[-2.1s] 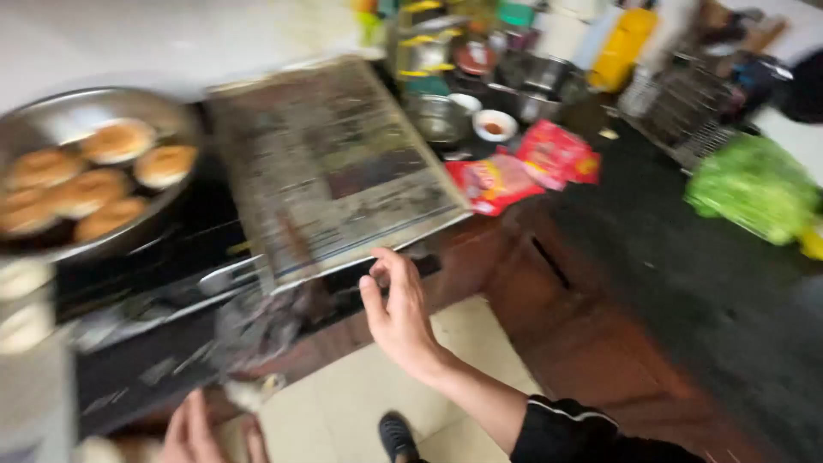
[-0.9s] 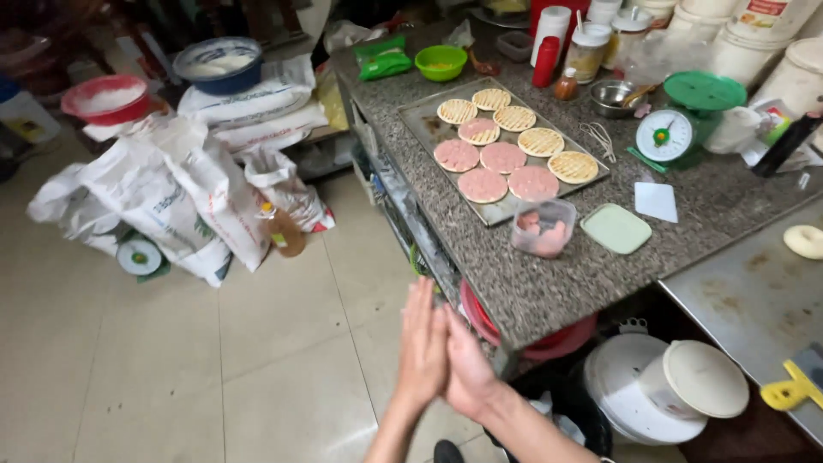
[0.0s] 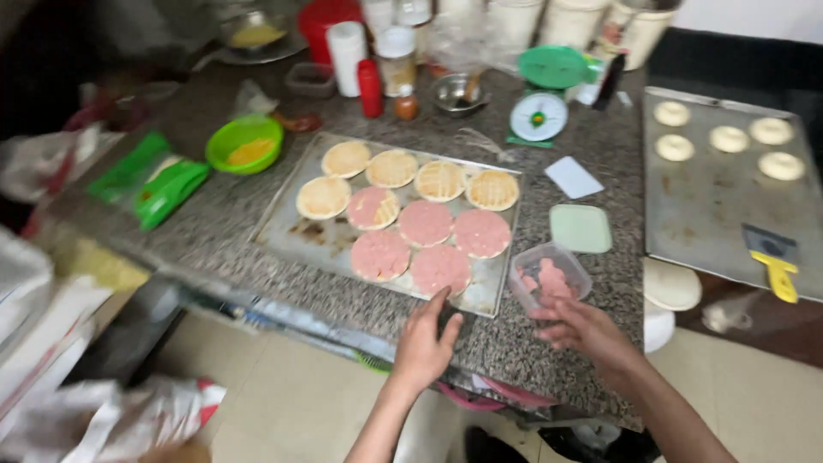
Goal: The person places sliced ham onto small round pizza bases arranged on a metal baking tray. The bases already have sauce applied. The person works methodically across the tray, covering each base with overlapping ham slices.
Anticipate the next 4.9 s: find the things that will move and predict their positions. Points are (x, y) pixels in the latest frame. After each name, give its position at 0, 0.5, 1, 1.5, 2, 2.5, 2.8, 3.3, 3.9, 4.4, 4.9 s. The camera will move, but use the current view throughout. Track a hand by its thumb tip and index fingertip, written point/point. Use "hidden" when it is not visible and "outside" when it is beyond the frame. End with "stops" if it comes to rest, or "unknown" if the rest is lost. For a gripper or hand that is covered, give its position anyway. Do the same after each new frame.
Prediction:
handful of pink ham slices: (553, 279) (553, 279) (538, 276) (541, 271) (554, 263) (561, 252) (568, 247) (512, 235) (405, 201) (369, 206) (364, 199)
left hand: (457, 316)/(449, 286) (530, 265)/(509, 242) (535, 264)/(528, 249) (541, 256)/(537, 241) (546, 249)/(546, 239) (560, 249)/(555, 250) (558, 247)/(558, 247) (502, 234)/(505, 235) (389, 200)/(395, 197) (352, 198)/(359, 196) (353, 196)/(359, 194)
right hand: (556, 303)/(545, 297) (569, 265)/(558, 257) (542, 304)/(554, 285) (534, 302)/(553, 292) (566, 252)/(559, 257) (553, 240)/(549, 248) (567, 228)/(560, 239) (514, 219)/(509, 231) (406, 206)/(407, 209) (365, 211)/(364, 214) (356, 191)/(361, 198)

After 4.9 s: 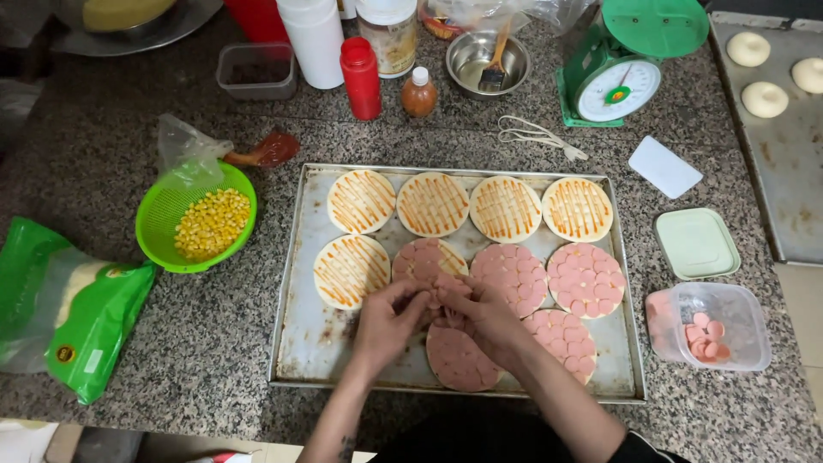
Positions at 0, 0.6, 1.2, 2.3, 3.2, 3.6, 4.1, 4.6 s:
handful of pink ham slices: (446, 295) (449, 291) (450, 288) (452, 285) (459, 285) (469, 287) (469, 283) (453, 286)
left hand: (430, 296)/(436, 289) (424, 289)/(428, 300) (430, 296)/(432, 288) (432, 288)/(431, 288) (406, 282)/(404, 281) (414, 264)/(412, 264) (410, 265)/(404, 268) (436, 289)/(434, 287)
right hand: (434, 288)/(430, 284) (439, 290)/(436, 280) (433, 295)/(433, 281) (438, 287)/(439, 281) (451, 283)/(452, 278) (462, 286)/(461, 279) (462, 285)/(460, 279) (446, 290)/(448, 285)

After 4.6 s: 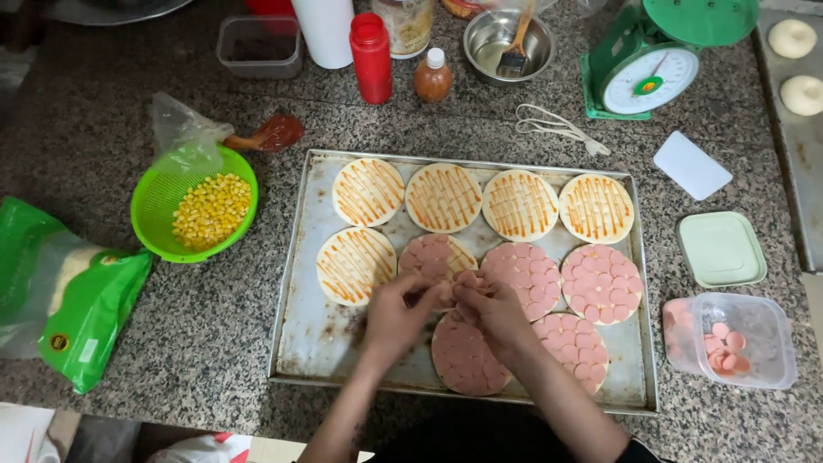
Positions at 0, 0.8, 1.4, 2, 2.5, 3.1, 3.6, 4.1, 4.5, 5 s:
handful of pink ham slices: (463, 287) (473, 292) (476, 289) (507, 279) (503, 281) (495, 281) (505, 283) (504, 284) (502, 284) (500, 294)
left hand: (445, 290)/(443, 287) (416, 272)/(407, 281) (461, 290)/(457, 289) (461, 244)/(449, 251) (454, 239)/(443, 248) (484, 280)/(483, 274) (476, 263)/(465, 265) (467, 254)/(455, 261) (474, 253)/(462, 258) (467, 278)/(460, 280)
right hand: (454, 290)/(457, 284) (471, 275)/(468, 282) (475, 276)/(470, 280) (508, 276)/(500, 286) (503, 270)/(498, 273) (492, 271)/(486, 266) (506, 276)/(500, 274) (505, 273)/(499, 274) (500, 273)/(491, 268) (493, 286)/(486, 294)

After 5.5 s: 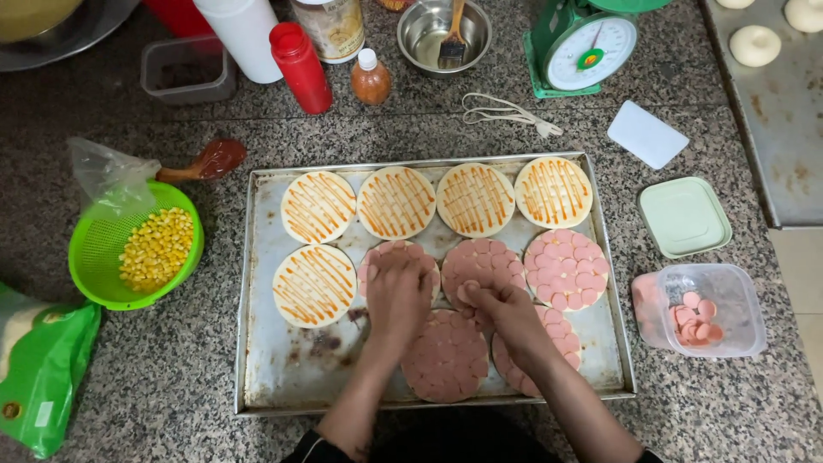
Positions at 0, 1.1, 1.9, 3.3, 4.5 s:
handful of pink ham slices: (469, 295) (471, 296) (463, 301) (455, 305) (459, 293)
left hand: (430, 276)/(423, 282) (428, 297)/(427, 298) (426, 289)/(418, 298) (421, 303)/(411, 300) (398, 279)/(390, 283)
right hand: (466, 287)/(462, 289) (472, 287)/(462, 286) (462, 293)/(457, 286) (453, 295)/(448, 307) (457, 284)/(449, 287)

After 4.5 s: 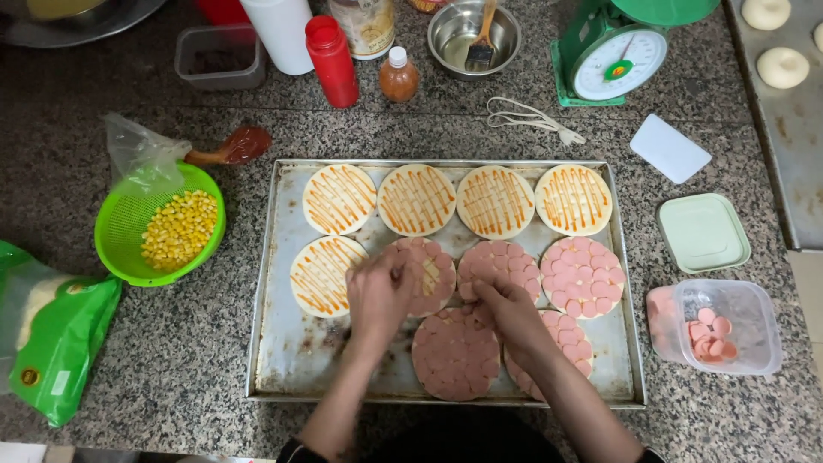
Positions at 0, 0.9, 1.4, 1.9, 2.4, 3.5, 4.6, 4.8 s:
handful of pink ham slices: (475, 291) (470, 291) (473, 296) (475, 291) (473, 290) (476, 308) (458, 331) (453, 340)
left hand: (415, 273)/(406, 276) (464, 277)/(461, 276) (467, 289)/(452, 294) (425, 274)/(415, 277) (429, 273)/(420, 280) (425, 289)/(421, 293) (448, 328)/(454, 320) (438, 333)/(437, 330)
right hand: (474, 282)/(465, 285) (474, 269)/(462, 285) (466, 274)/(457, 288) (475, 284)/(471, 281) (479, 283)/(474, 278) (463, 312)/(457, 278) (457, 310)/(441, 310) (455, 324)/(436, 313)

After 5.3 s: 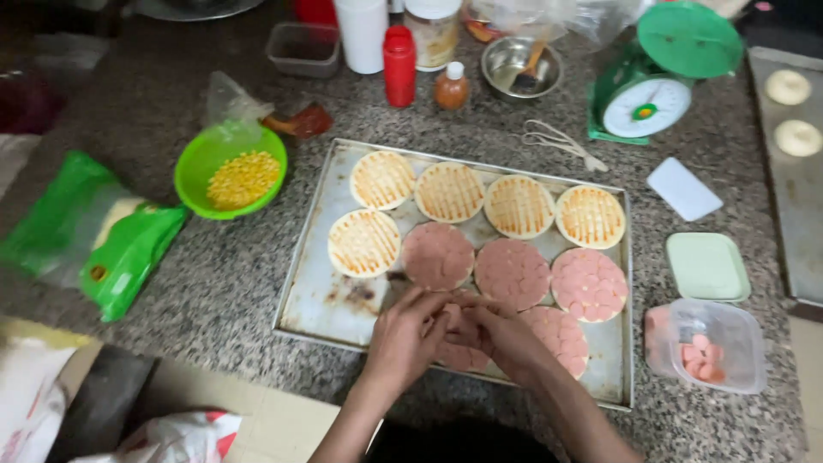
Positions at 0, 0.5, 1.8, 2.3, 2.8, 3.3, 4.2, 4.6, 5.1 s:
handful of pink ham slices: (459, 320) (398, 294) (405, 250) (400, 246) (381, 241) (398, 248) (391, 248) (388, 248) (400, 245)
round pink ham slice: hidden (388, 282) hidden hidden (364, 205) stops
left hand: (447, 314)/(457, 297) (393, 281)/(382, 290) (371, 212)/(363, 221) (374, 213)/(364, 221) (371, 223)/(366, 230) (369, 222)/(362, 233) (380, 230)/(376, 231) (382, 232)/(380, 233) (343, 228)/(341, 231)
right hand: (466, 311)/(450, 307) (394, 292)/(388, 295) (404, 244)/(403, 245) (400, 238)/(397, 241) (385, 243)/(384, 240) (394, 245)/(392, 238) (399, 236)/(390, 239) (397, 221)/(385, 227) (402, 233)/(403, 238)

